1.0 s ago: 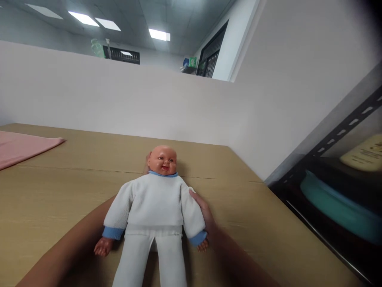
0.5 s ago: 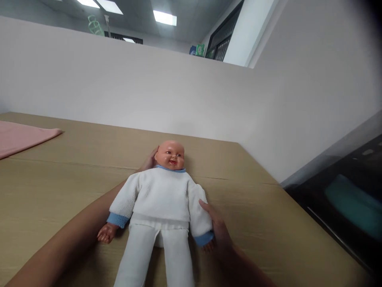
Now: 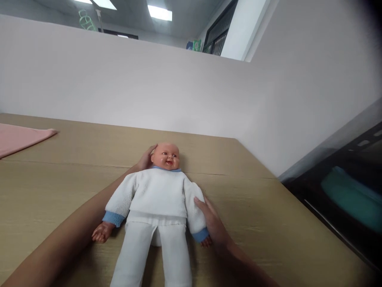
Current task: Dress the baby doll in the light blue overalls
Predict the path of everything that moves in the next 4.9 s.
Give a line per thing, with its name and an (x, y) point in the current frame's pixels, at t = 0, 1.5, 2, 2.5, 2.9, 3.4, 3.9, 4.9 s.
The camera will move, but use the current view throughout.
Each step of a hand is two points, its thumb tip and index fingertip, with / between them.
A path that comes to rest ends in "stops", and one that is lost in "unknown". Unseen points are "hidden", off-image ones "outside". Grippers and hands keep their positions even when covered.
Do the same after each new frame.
baby doll: (158, 209) (157, 209) (157, 208) (157, 207) (151, 224) stops
right hand: (193, 194)/(189, 190) (189, 199)/(189, 187) (190, 198)/(188, 187) (192, 199)/(191, 195) (192, 196)/(193, 194) outside outside outside

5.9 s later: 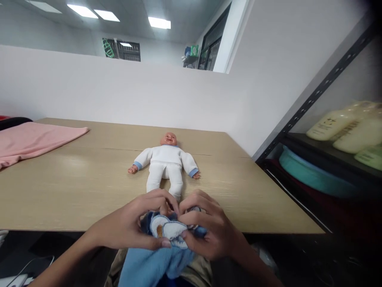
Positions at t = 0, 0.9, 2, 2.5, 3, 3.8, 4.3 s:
light blue overalls: (164, 243) (160, 233) (151, 232) (153, 223) (155, 216) (157, 222) (155, 219)
left hand: (170, 246)/(163, 226) (163, 204)/(165, 195) (156, 206)/(163, 207) (143, 213)/(155, 208) (149, 200)/(149, 199) (148, 218)/(150, 196) (147, 210)/(150, 196)
right hand: (184, 224)/(179, 229) (167, 221)/(165, 207) (165, 250)/(149, 220) (160, 211)/(151, 202) (160, 194)/(159, 197) unknown

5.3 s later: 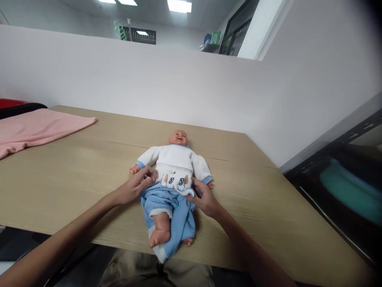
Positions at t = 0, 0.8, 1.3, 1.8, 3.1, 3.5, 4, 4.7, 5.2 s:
light blue overalls: (170, 206) (174, 211) (173, 205) (176, 206) (178, 203) (179, 204) (180, 211) (188, 234) (180, 224)
left hand: (152, 175)/(156, 180) (178, 205)/(185, 198) (178, 193)/(185, 183) (178, 202)/(181, 198) (176, 195)/(180, 188) (178, 199)/(181, 194) (183, 210)/(186, 207) (186, 228)/(189, 216) (190, 214)/(193, 203)
right hand: (182, 196)/(179, 183) (191, 202)/(185, 199) (190, 200)/(189, 201) (190, 219)/(189, 214) (189, 195)/(180, 195) (194, 208)/(187, 206) (194, 221)/(195, 211) (209, 247)/(210, 245) (196, 233)/(200, 224)

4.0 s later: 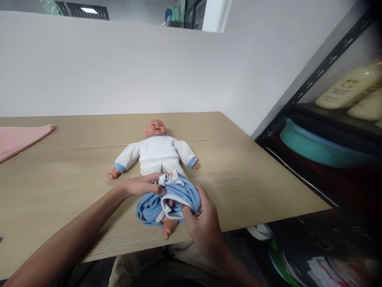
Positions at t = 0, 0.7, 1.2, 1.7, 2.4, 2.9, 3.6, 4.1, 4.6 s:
light blue overalls: (169, 199) (182, 217) (173, 211) (171, 206) (167, 201) (163, 190) (160, 168) (163, 170) (161, 166)
left hand: (171, 198)/(175, 194) (179, 212)/(180, 200) (180, 199)/(181, 187) (179, 204)/(178, 187) (158, 199)/(152, 189) (141, 181)/(139, 182) (145, 155)/(143, 157) (142, 155)/(144, 152) (146, 149)/(144, 153)
right hand: (185, 204)/(184, 194) (202, 222)/(203, 219) (190, 213)/(192, 203) (190, 205)/(189, 190) (187, 185)/(187, 183) (179, 168)/(180, 168) (170, 149)/(174, 153) (177, 150)/(177, 154) (167, 142)/(169, 144)

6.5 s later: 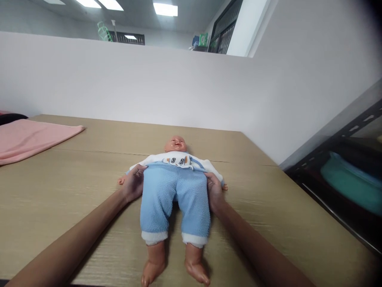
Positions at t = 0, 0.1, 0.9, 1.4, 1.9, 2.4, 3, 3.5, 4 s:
light blue overalls: (175, 194) (175, 193) (178, 196) (176, 195) (174, 190) (174, 188) (173, 191) (172, 188) (173, 186)
left hand: (149, 166)/(156, 167) (151, 164)/(159, 166) (156, 161)/(156, 166) (152, 161)/(154, 168) (153, 164)/(154, 168) (148, 174)/(151, 172) (145, 155)/(147, 162) (153, 150)/(153, 156) unknown

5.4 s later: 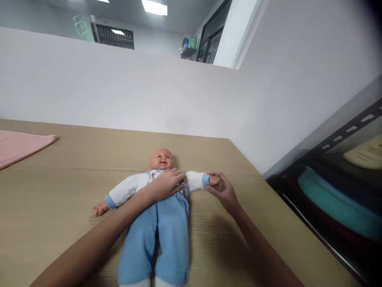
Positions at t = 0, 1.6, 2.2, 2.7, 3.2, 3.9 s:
left hand: (188, 186)/(185, 184) (178, 174)/(177, 173) (170, 173)/(171, 170) (170, 173)/(172, 167) (168, 179)/(167, 174) (132, 193)/(131, 200)

